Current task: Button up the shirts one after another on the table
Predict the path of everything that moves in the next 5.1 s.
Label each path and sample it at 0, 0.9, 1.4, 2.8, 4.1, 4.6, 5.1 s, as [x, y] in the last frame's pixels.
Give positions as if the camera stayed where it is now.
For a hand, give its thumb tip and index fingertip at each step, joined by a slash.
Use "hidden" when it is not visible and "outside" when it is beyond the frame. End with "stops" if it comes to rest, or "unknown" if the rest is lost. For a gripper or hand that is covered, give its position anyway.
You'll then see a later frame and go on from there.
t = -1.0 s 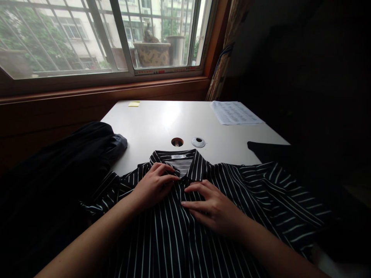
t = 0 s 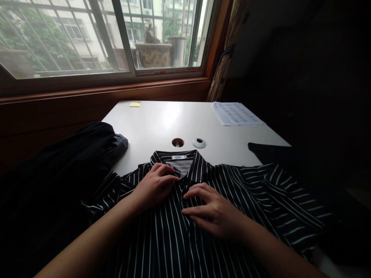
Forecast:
black shirt with white stripes: [190, 229] [190, 230] [190, 222] [193, 212] [191, 205] stops
left hand: [171, 183]/[181, 180] [172, 184]/[183, 176] [174, 181]/[180, 168] [188, 194]/[185, 191] [186, 197]/[184, 195] [188, 192]/[187, 193] [189, 193]/[187, 195]
right hand: [194, 217]/[183, 214] [198, 193]/[193, 184] [194, 183]/[190, 169] [201, 161]/[196, 157] [193, 195]/[192, 196] [194, 192]/[192, 194] [195, 191]/[194, 195]

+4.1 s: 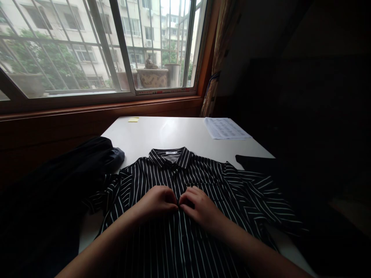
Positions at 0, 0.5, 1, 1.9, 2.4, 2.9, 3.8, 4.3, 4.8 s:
left hand: [176, 207]/[175, 206] [177, 203]/[178, 204] [178, 203]/[177, 206] [181, 203]/[178, 206] [180, 203]/[178, 205] [173, 204]/[178, 198] stops
right hand: [183, 206]/[181, 206] [184, 203]/[182, 205] [185, 202]/[184, 205] [181, 201]/[183, 204] [183, 200]/[176, 199] [188, 197]/[184, 197] [190, 199]/[184, 195] [185, 204]/[181, 202] [189, 199]/[183, 201]

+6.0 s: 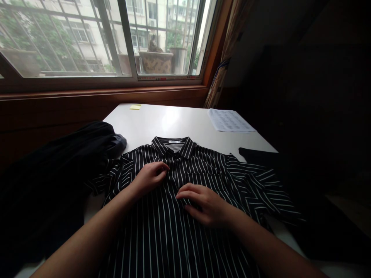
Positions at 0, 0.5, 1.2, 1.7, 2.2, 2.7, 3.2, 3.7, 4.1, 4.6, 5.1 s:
left hand: [165, 172]/[170, 171] [166, 173]/[171, 172] [181, 213]/[186, 207] [177, 206]/[178, 207] [176, 208]/[178, 207] [178, 209]/[177, 208] [179, 208]/[177, 208] [179, 207]/[177, 208] [178, 207]/[176, 206] [177, 206]/[176, 206] [180, 211]/[185, 204]
right hand: [188, 208]/[177, 199] [187, 212]/[184, 212] [193, 211]/[190, 213] [192, 212]/[189, 216] [190, 212]/[189, 213] [187, 213]/[184, 211] [187, 214]/[186, 214] [188, 210]/[187, 213] stops

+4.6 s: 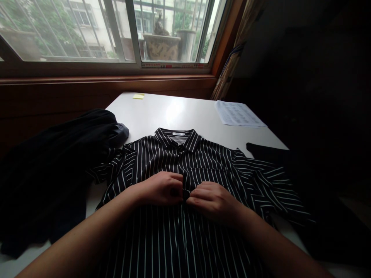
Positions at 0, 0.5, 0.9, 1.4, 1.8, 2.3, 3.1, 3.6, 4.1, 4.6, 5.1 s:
left hand: [179, 198]/[178, 199] [182, 204]/[187, 197] [182, 199]/[185, 200] [182, 196]/[184, 198] [180, 193]/[183, 195] [180, 188]/[181, 188] [180, 188]/[181, 188] [180, 187]/[179, 188] [177, 184]/[178, 186] [177, 183]/[179, 184] [174, 174]/[173, 175]
right hand: [192, 203]/[189, 204] [194, 204]/[191, 204] [194, 202]/[190, 202] [195, 194]/[191, 194] [194, 192]/[190, 191] [197, 188]/[192, 186] [200, 184]/[195, 183] [205, 179]/[201, 178] [207, 175]/[204, 175] [200, 176]/[197, 176] [195, 190]/[192, 169]

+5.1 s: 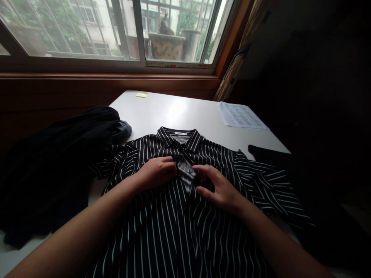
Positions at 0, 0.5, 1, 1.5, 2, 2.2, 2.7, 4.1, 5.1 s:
left hand: [176, 173]/[175, 174] [168, 162]/[167, 163] [170, 163]/[169, 164] [169, 163]/[170, 164] [171, 164]/[171, 165] [171, 164]/[170, 166] [182, 181]/[188, 173] [188, 195]/[188, 196] [191, 200]/[182, 201]
right hand: [197, 189]/[194, 169] [203, 177]/[202, 176] [190, 199]/[177, 194] [192, 193]/[188, 193] [191, 196]/[191, 198] [192, 194]/[191, 196] [199, 192]/[194, 193] [198, 192]/[193, 193] [199, 198]/[191, 195]

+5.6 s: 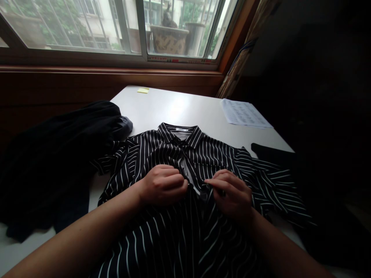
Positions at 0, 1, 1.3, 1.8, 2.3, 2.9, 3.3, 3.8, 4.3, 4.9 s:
black shirt with white stripes: [192, 192] [190, 191] [190, 191] [190, 191] [191, 190] [188, 186] [187, 186] [188, 187] [188, 187] [189, 190]
left hand: [186, 188]/[186, 187] [184, 187]/[184, 185] [184, 186]/[184, 185] [185, 185]/[185, 185] [184, 183]/[185, 183] [170, 158]/[169, 159] [169, 157]/[168, 158] [179, 167]/[188, 167] [186, 175]/[187, 177] [191, 182]/[190, 182]
right hand: [210, 186]/[205, 183] [202, 193]/[193, 189] [200, 194]/[192, 194] [202, 195]/[195, 193] [199, 190]/[192, 191] [212, 168]/[206, 166] [212, 167]/[208, 167] [212, 167]/[208, 166] [214, 166]/[211, 163] [195, 185]/[190, 180]

